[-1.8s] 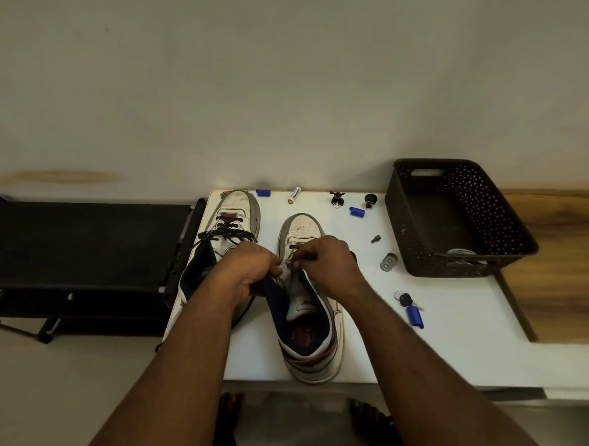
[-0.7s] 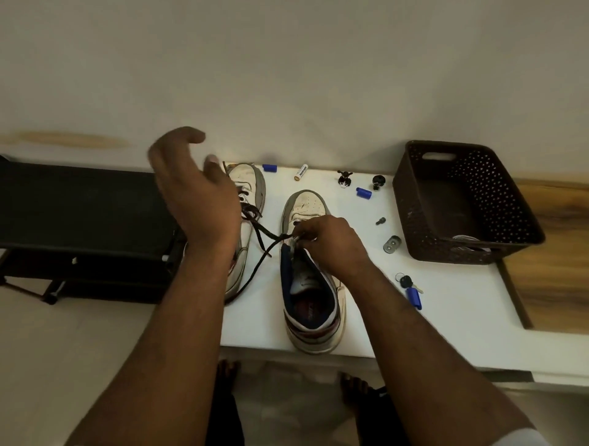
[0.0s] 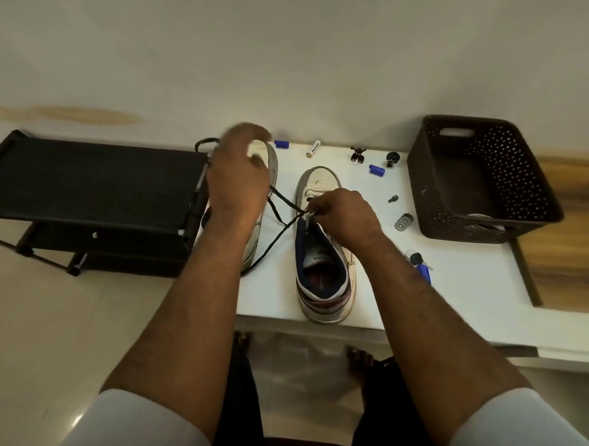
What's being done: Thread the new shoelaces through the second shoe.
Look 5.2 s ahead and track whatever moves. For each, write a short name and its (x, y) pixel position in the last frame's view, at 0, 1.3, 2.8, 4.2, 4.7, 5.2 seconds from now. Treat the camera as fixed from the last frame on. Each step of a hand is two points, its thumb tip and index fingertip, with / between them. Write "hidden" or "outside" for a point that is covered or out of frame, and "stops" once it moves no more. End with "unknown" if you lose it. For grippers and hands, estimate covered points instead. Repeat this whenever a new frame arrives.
white sneaker with navy lining: (321, 246) (323, 249) (317, 236) (330, 246) stops
black shoelace: (289, 204) (311, 206) (298, 188) (298, 217) (299, 218) (322, 204)
left hand: (249, 157)/(266, 134) (297, 215)/(303, 217) (264, 99)/(299, 99) (326, 181)/(333, 138) (323, 196)/(325, 188) (319, 209)/(320, 216)
right hand: (312, 215)/(306, 209) (313, 216)/(313, 201) (319, 179)/(318, 199) (336, 179)/(335, 181) (334, 188)/(335, 183) (339, 218)/(338, 218)

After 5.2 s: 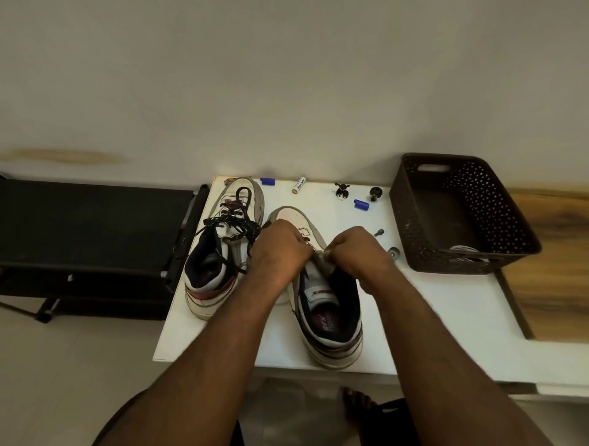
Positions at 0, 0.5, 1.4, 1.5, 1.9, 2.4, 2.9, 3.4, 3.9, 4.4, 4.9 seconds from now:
white sneaker with navy lining: (318, 288) (316, 286) (312, 286) (312, 286) (312, 286) (312, 285) (310, 285) (311, 283) stops
black shoelace: (308, 243) (310, 241) (346, 247) (350, 264) (351, 235) (331, 237) (324, 241) (352, 248) (362, 280) (307, 245) (300, 241)
left hand: (306, 248)/(307, 255) (315, 257)/(314, 259) (305, 255)/(304, 221) (304, 254)/(302, 215) (308, 254)/(295, 217) (297, 240)/(285, 244) (289, 253)/(285, 251) (289, 245)/(284, 246) (310, 246)/(293, 246) (285, 257)/(288, 251) (285, 244)/(292, 247)
right hand: (326, 256)/(326, 256) (328, 254)/(326, 253) (395, 185)/(391, 185) (337, 248)/(331, 241) (437, 172)/(435, 172) (349, 220)/(351, 221) (338, 225)/(329, 227) (389, 226)/(381, 225) (344, 227)/(345, 231) (312, 243)/(302, 237) (301, 248)/(295, 248)

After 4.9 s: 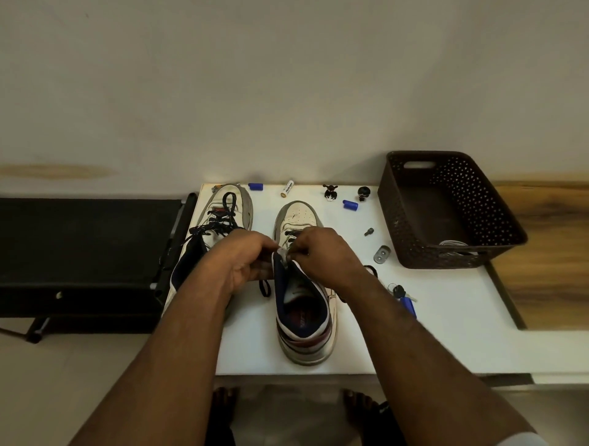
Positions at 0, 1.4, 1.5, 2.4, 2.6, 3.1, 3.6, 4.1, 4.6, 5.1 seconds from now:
black shoelace: (289, 245) (272, 229) (257, 235) (271, 259) (273, 264) (282, 243) (283, 198) (284, 217) (295, 229) (304, 243)
left hand: (274, 249)/(281, 251) (235, 183)/(244, 182) (173, 179)/(177, 187) (261, 260)/(263, 278) (264, 290)/(264, 305) (301, 190)/(309, 202) (239, 195)/(243, 186) (236, 205)/(240, 186) (304, 239)/(307, 208) (297, 246)/(304, 247)
right hand: (290, 251)/(285, 252) (298, 252)/(286, 244) (298, 252)/(287, 243) (302, 247)/(294, 238) (311, 248)/(299, 244) (306, 234)/(310, 173) (328, 198)/(324, 195) (333, 207)/(333, 205) (306, 227)/(308, 225) (314, 254)/(316, 256)

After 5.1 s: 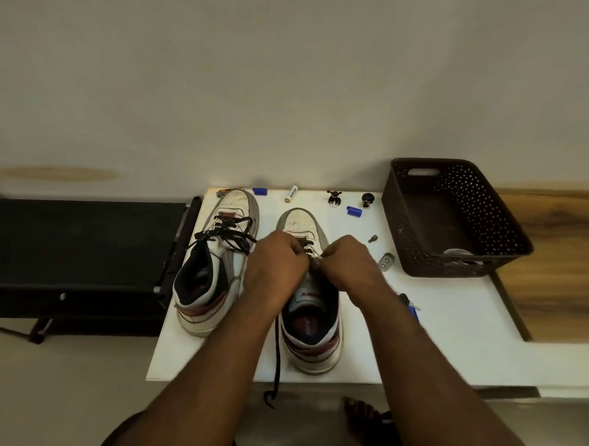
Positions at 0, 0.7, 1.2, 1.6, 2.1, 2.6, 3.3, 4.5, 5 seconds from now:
black shoelace: (307, 249) (307, 247) (307, 248) (310, 251) (306, 250) (301, 250) (300, 254) (347, 236) (325, 241)
left hand: (301, 252)/(307, 253) (308, 255)/(311, 253) (304, 260)/(304, 258) (305, 261)/(302, 241) (291, 266)/(292, 206) (264, 240)/(267, 222) (274, 275)/(288, 265) (312, 217)/(317, 238) (289, 241)/(290, 244)
right hand: (317, 261)/(319, 262) (330, 243)/(323, 261) (331, 269)/(317, 264) (332, 262)/(320, 259) (329, 258)/(320, 255) (349, 247)/(362, 230) (324, 274)/(320, 264) (382, 191)/(384, 176) (349, 237)/(347, 232)

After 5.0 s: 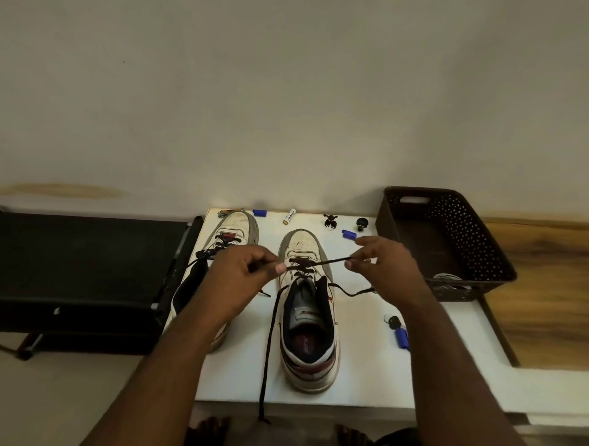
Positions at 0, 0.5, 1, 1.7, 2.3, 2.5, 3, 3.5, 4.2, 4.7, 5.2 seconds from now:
black shoelace: (319, 263) (315, 266) (295, 274) (297, 269) (283, 278) (260, 258) (278, 265) (281, 296) (282, 315) (283, 281) (271, 228)
left hand: (285, 262)/(287, 265) (299, 264)/(301, 254) (296, 278)/(293, 278) (286, 291)/(288, 286) (268, 272)/(279, 269) (180, 201)/(180, 194) (253, 236)/(263, 235) (274, 286)/(282, 284) (279, 309)/(280, 309) (282, 270)/(275, 257) (241, 208)/(228, 194)
right hand: (342, 260)/(341, 255) (294, 276)/(293, 243) (298, 264)/(293, 265) (303, 272)/(297, 273) (299, 278)/(298, 270) (305, 276)/(305, 259) (313, 277)/(306, 261) (315, 278)/(306, 266) (317, 278)/(305, 272) (312, 246)/(309, 250) (305, 227)/(287, 247)

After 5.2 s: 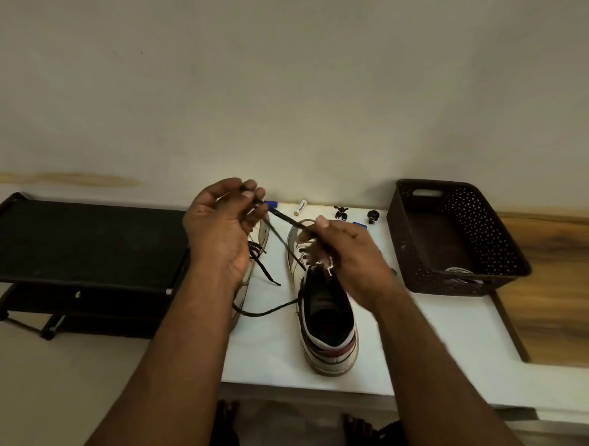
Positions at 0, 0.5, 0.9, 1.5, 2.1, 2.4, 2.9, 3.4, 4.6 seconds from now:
black shoelace: (283, 217) (329, 238) (318, 243) (316, 237) (315, 255) stops
left hand: (255, 197)/(242, 183) (320, 245)/(327, 232) (303, 236)/(312, 231) (314, 239)/(316, 234) (322, 261)/(320, 268) (321, 267)/(323, 271) (319, 269)/(324, 272) (329, 265)/(328, 265) (310, 262)/(318, 232)
right hand: (317, 216)/(299, 235) (340, 232)/(338, 226) (318, 248)/(316, 229) (330, 240)/(336, 232) (326, 278)/(328, 255) (330, 275)/(327, 258) (329, 274)/(329, 256) (337, 269)/(330, 259) (332, 275)/(325, 274)

